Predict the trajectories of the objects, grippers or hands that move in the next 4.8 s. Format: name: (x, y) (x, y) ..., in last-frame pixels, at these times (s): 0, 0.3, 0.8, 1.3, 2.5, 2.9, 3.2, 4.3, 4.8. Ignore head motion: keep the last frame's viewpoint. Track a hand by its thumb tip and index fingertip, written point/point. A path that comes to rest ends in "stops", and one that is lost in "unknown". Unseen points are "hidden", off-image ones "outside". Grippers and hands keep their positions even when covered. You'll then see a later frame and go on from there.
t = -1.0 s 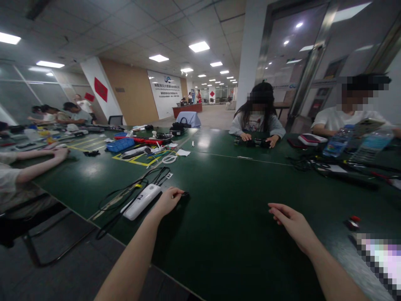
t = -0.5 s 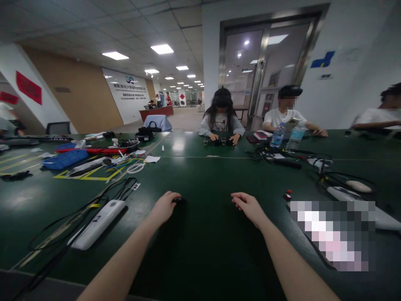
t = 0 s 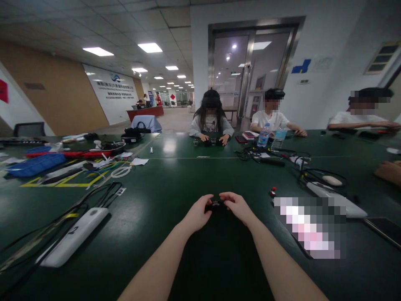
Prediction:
small black plastic device: (216, 205) (212, 205) (214, 206) (212, 204) (212, 203) (211, 201) (212, 202) (144, 204) (143, 205)
tiny metal-tipped insert: hidden hidden hidden (225, 192) (219, 195) (215, 198) hidden hidden hidden
left hand: (210, 212)/(214, 196) (209, 210)/(212, 197) (208, 208)/(211, 195) (208, 209)/(210, 194) (207, 208)/(210, 196) (209, 203)/(211, 195) (212, 202)/(214, 198) (138, 201)/(139, 201) (138, 205)/(140, 205)
right hand: (225, 202)/(219, 195) (219, 208)/(214, 201) (215, 211)/(212, 206) (227, 193)/(226, 188) (220, 199)/(219, 192) (218, 202)/(217, 194) (216, 204)/(214, 196) (222, 199)/(219, 194) (223, 199)/(219, 194)

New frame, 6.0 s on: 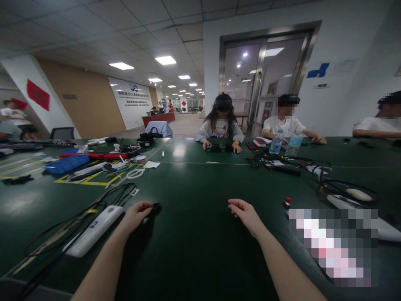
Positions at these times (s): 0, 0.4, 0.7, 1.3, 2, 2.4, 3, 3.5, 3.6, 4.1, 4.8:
small black plastic device: (156, 207) (154, 209) (155, 207) (152, 204) (215, 205) (226, 211) (224, 211) (223, 212) stops
tiny metal-tipped insert: hidden hidden hidden hidden hidden hidden hidden hidden hidden (229, 200) (237, 196)
left hand: (155, 208)/(154, 207) (152, 214)/(155, 206) (150, 211)/(155, 204) (147, 208)/(152, 201) (210, 207)/(215, 202) (216, 213)/(220, 207) stops
right hand: (232, 206)/(228, 202) (232, 206)/(228, 201) (233, 206)/(229, 201) (233, 206)/(229, 201) (234, 205)/(230, 199) (228, 219)/(223, 202) (227, 218)/(222, 206) (223, 218)/(219, 208) (223, 219)/(219, 210) (231, 204)/(229, 198) (240, 197)/(239, 194)

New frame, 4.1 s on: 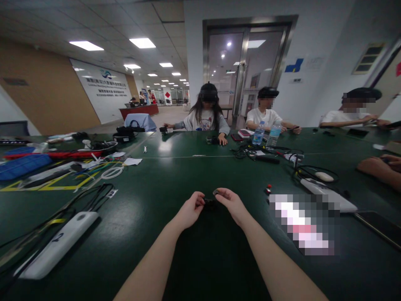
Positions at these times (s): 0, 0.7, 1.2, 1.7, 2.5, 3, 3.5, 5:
small black plastic device: (208, 201) (208, 202) (207, 201) (209, 200) (134, 206) stops
tiny metal-tipped insert: (215, 192) (224, 188) (211, 195) hidden hidden hidden hidden hidden
left hand: (202, 207)/(205, 198) (202, 207)/(205, 198) (203, 198)/(206, 198) (206, 200)/(208, 200) (129, 203)/(129, 204) (130, 205)/(131, 206) (132, 206)/(132, 207) (133, 208)/(131, 207)
right hand: (217, 196)/(215, 191) (226, 188)/(225, 185) (215, 198)/(212, 192) (214, 201)/(211, 192) (219, 198)/(216, 191) stops

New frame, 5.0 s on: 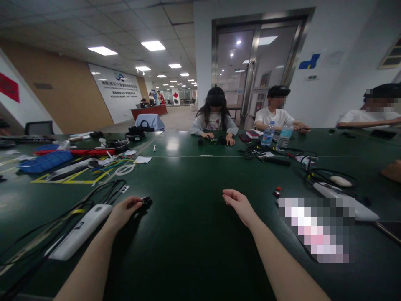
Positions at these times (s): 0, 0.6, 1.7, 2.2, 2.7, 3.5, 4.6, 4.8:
small black plastic device: (146, 201) (146, 202) (146, 202) (146, 201) (146, 201) (145, 203) (219, 201) (217, 199)
left hand: (144, 203)/(142, 202) (144, 204)/(143, 203) (143, 203)/(143, 202) (142, 204)/(143, 201) (141, 201)/(142, 200) (144, 204)/(143, 203) (208, 206)/(213, 193) (209, 206)/(213, 192)
right hand: (226, 198)/(223, 192) (226, 198)/(223, 192) (225, 198)/(223, 192) (225, 198)/(223, 191) (225, 198)/(223, 192) (226, 198)/(223, 192) (222, 207)/(217, 192) (220, 207)/(216, 194)

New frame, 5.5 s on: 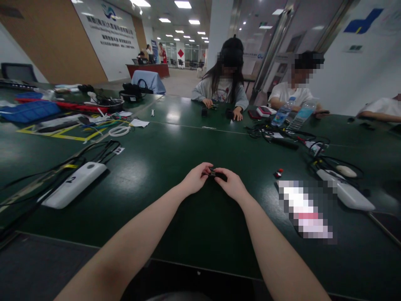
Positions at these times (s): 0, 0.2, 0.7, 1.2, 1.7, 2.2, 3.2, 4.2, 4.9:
small black plastic device: (215, 173) (215, 174) (214, 171) (213, 170) (213, 171) (214, 171) (213, 169) (213, 169) (185, 162)
left hand: (207, 177)/(213, 167) (207, 176)/(213, 166) (208, 173)/(213, 164) (207, 172)/(211, 164) (206, 172)/(211, 165) (206, 173)/(211, 166) (215, 171)/(215, 166) (212, 169)/(213, 168) (182, 162)/(182, 162)
right hand: (217, 179)/(214, 170) (215, 179)/(213, 170) (213, 176)/(212, 170) (213, 173)/(212, 170) (239, 161)/(237, 160) (240, 160)/(238, 160) (218, 171)/(218, 166) (226, 166)/(222, 164) (230, 165)/(225, 163)

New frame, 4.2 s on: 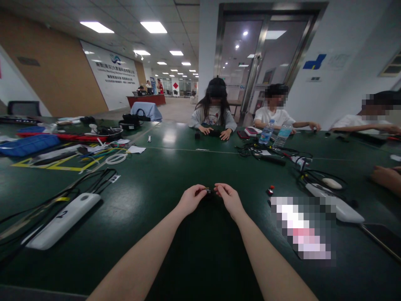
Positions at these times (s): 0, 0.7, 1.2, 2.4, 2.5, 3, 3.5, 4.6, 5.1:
small black plastic device: (207, 191) (180, 186) (132, 190) stops
left hand: (206, 192)/(207, 190) (177, 186)/(177, 186) (125, 189)/(125, 189) (128, 192)/(128, 190) (128, 192)/(129, 191) (128, 192)/(129, 191) (129, 193)/(128, 192) (125, 194)/(127, 192) (128, 191)/(128, 193)

